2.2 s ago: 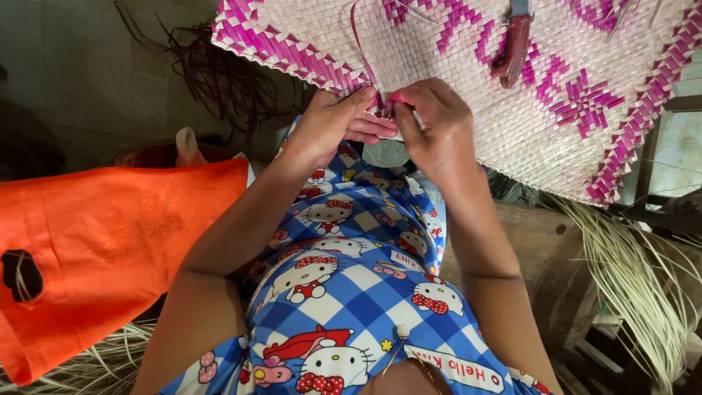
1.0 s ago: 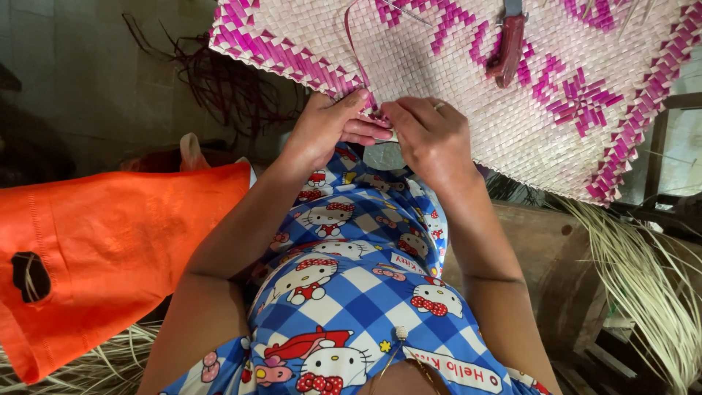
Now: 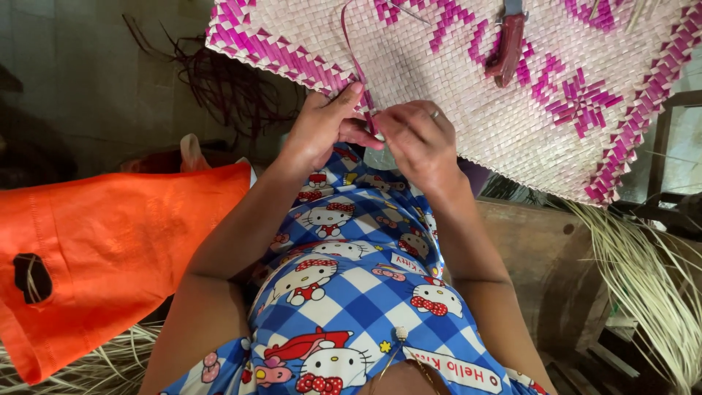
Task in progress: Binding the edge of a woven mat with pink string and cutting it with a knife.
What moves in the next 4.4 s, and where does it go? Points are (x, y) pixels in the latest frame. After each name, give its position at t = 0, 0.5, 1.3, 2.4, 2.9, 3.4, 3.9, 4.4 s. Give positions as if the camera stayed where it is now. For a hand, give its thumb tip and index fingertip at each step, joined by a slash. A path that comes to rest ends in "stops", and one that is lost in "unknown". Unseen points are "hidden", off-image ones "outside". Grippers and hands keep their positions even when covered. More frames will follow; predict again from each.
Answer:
cream woven mat with pink lettering: (476, 54) (481, 57) (475, 61) (492, 60) (494, 57) (480, 54) stops
knife with red-brown handle: (513, 21) (513, 21) (513, 21) (513, 21) (513, 21) (513, 21) (520, 40) (500, 112)
pink binding strip: (353, 55) (356, 58) (351, 69) (369, 64) stops
left hand: (357, 86)/(358, 109) (359, 97)/(359, 106) (346, 99)/(350, 107) (369, 118)/(374, 97) (372, 105)/(373, 115) (389, 118)/(388, 121) (384, 123)/(387, 126) (386, 114)/(386, 116)
right hand: (381, 123)/(375, 118) (372, 133)/(378, 143) (394, 136)/(383, 120) (431, 159)/(452, 130) (386, 116)/(388, 112) (406, 119)/(410, 122) (531, 77)/(535, 72) (508, 127)/(512, 122)

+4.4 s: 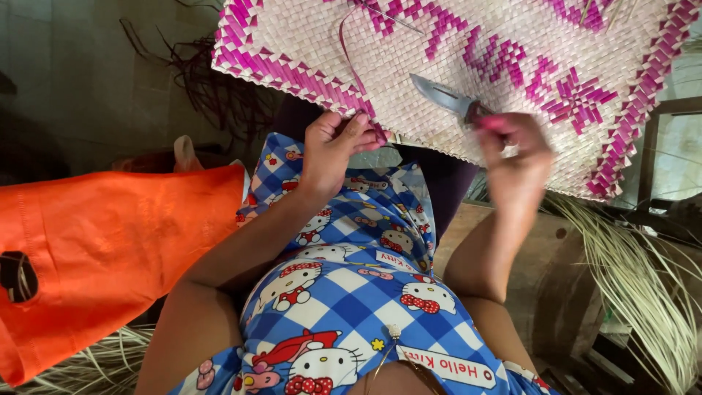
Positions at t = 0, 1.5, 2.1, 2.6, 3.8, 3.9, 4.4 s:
left hand: (363, 114)/(364, 116) (365, 118)/(366, 129) (367, 128)/(371, 128) (365, 124)/(371, 127) (358, 114)/(367, 129) stops
right hand: (482, 126)/(485, 121) (385, 121)/(388, 122) (349, 59)/(355, 59) (359, 87)/(354, 79) (374, 124)/(376, 127) (377, 126)/(378, 125) (368, 123)/(374, 123)

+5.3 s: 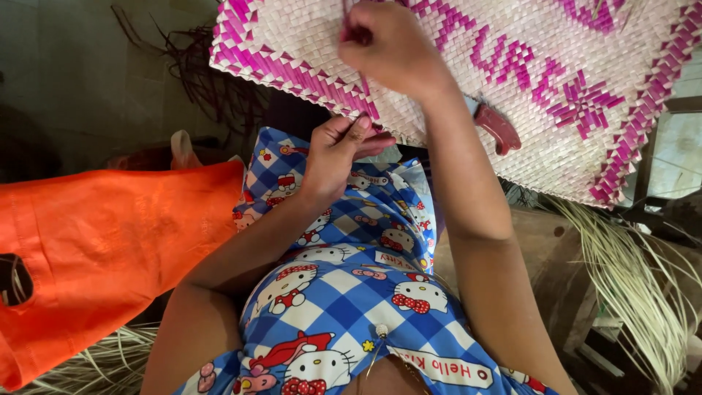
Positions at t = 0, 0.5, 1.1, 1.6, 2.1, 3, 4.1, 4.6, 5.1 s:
pink binding strip: (351, 46) (358, 61) (351, 53) (346, 54) (346, 54) (350, 63) (343, 52) (341, 51) (346, 66)
left hand: (366, 123)/(368, 136) (366, 118)/(376, 125) (361, 118)/(371, 124) (362, 118)/(371, 125) (366, 123)/(371, 126) (355, 117)/(363, 131) (362, 123)/(372, 129) stops
right hand: (345, 51)/(347, 50) (361, 79)/(360, 74) (350, 70)/(352, 65) (346, 74)/(349, 68) (348, 75)/(350, 70) (362, 127)/(379, 122) (344, 71)/(349, 68) (341, 70)/(349, 67) (372, 55)/(335, 57)

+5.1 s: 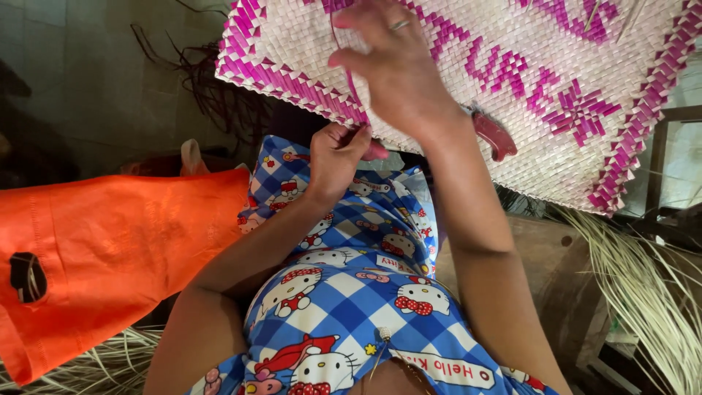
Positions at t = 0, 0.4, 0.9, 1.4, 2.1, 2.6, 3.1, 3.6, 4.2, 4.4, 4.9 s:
pink binding strip: (349, 77) (349, 77) (346, 65) (367, 31) (352, 62) (357, 38) (350, 41) (351, 39) (345, 42) (349, 45) (354, 42)
long metal needle: (405, 26) (405, 26) (420, 16) (436, 7) (401, 83) (379, 79) (366, 78) (364, 87) (364, 89) (364, 91) (369, 99)
left hand: (367, 131)/(373, 139) (368, 131)/(373, 134) (372, 157)/(370, 162) (329, 72)/(333, 69) (343, 138)/(320, 96) (352, 117)/(350, 116) (352, 115)/(351, 119) (346, 113)/(345, 111) (346, 114)/(341, 111) (345, 114)/(341, 112) (387, 141)/(350, 122)
right hand: (373, 63)/(338, 65) outside outside (445, 19)/(441, 23) (404, 37)/(400, 44) (389, 35)/(386, 41) (366, 30)/(365, 44) (357, 49)/(351, 44) (359, 55)/(362, 58) (356, 62)/(362, 63) (358, 63)/(360, 57)

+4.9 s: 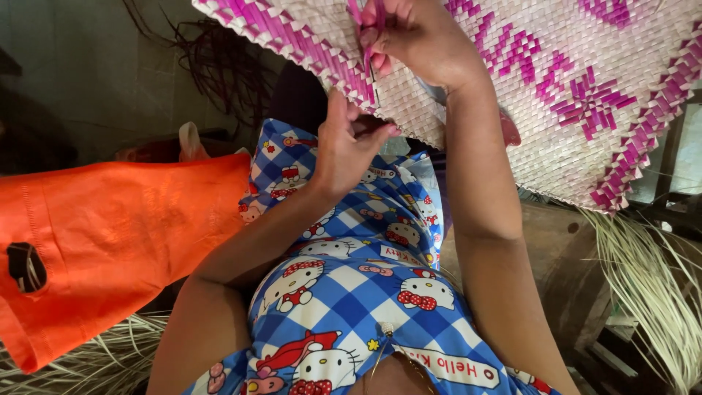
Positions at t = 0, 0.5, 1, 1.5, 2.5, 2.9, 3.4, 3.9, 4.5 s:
cream woven mat with pink lettering: (463, 47) (469, 53) (471, 50) (455, 46) (461, 48) (450, 46) (447, 49) (443, 51) (441, 48)
pink binding strip: (360, 20) (362, 23) (336, 25) (336, 25) (368, 40) (378, 39) (347, 50) (342, 45) (341, 45)
long metal needle: (374, 83) (372, 89) (365, 102) (365, 102) (368, 105) (364, 96) (367, 120) (375, 138) (365, 147)
left hand: (392, 129)/(354, 109) (386, 130)/(362, 86) (354, 108)/(343, 92) (327, 76)/(315, 75) (312, 88)/(301, 79) (356, 88)/(344, 70) (360, 88)/(346, 87) (346, 76)/(350, 78) (346, 80)/(337, 78)
right hand: (363, 44)/(365, 37) (365, 55)/(364, 39) (403, 69)/(393, 69) (367, 53)/(359, 55) (371, 136)/(384, 140) (368, 132)/(374, 142) (370, 147)/(377, 160) (391, 176)/(371, 176) (367, 111)/(366, 108)

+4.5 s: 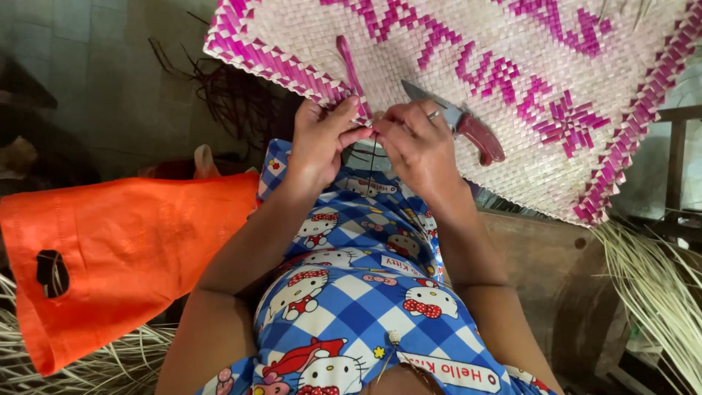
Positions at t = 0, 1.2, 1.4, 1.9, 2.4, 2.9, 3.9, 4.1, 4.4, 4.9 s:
cream woven mat with pink lettering: (442, 68) (435, 69) (438, 67) (442, 69) (449, 72) (456, 59) (462, 64) (455, 59) stops
knife with red-brown handle: (457, 120) (457, 120) (457, 120) (457, 120) (457, 120) (457, 120) (457, 120) (463, 85) (446, 100) (416, 126)
pink binding strip: (350, 68) (375, 160) (376, 159) (374, 135) (384, 129) (409, 113) (418, 110) (412, 126) stops
long metal needle: (373, 159) hidden hidden (409, 131) hidden hidden hidden (445, 93) stops
left hand: (354, 99)/(346, 97) (351, 86)/(344, 88) (352, 86)/(344, 88) (360, 99)/(356, 89) (372, 109)/(375, 114) (377, 111)/(384, 113) (375, 110)/(379, 114) (369, 105)/(370, 117) (345, 86)/(356, 70) (343, 93)/(361, 72)
right hand: (374, 126)/(374, 123) (390, 203)/(388, 204) (382, 198)/(383, 199) (412, 111)/(412, 109) (380, 92)/(377, 83) (380, 91)/(376, 76) (437, 78)/(431, 69) (441, 107)/(453, 80) (473, 76)/(470, 99) (411, 139)/(420, 88)

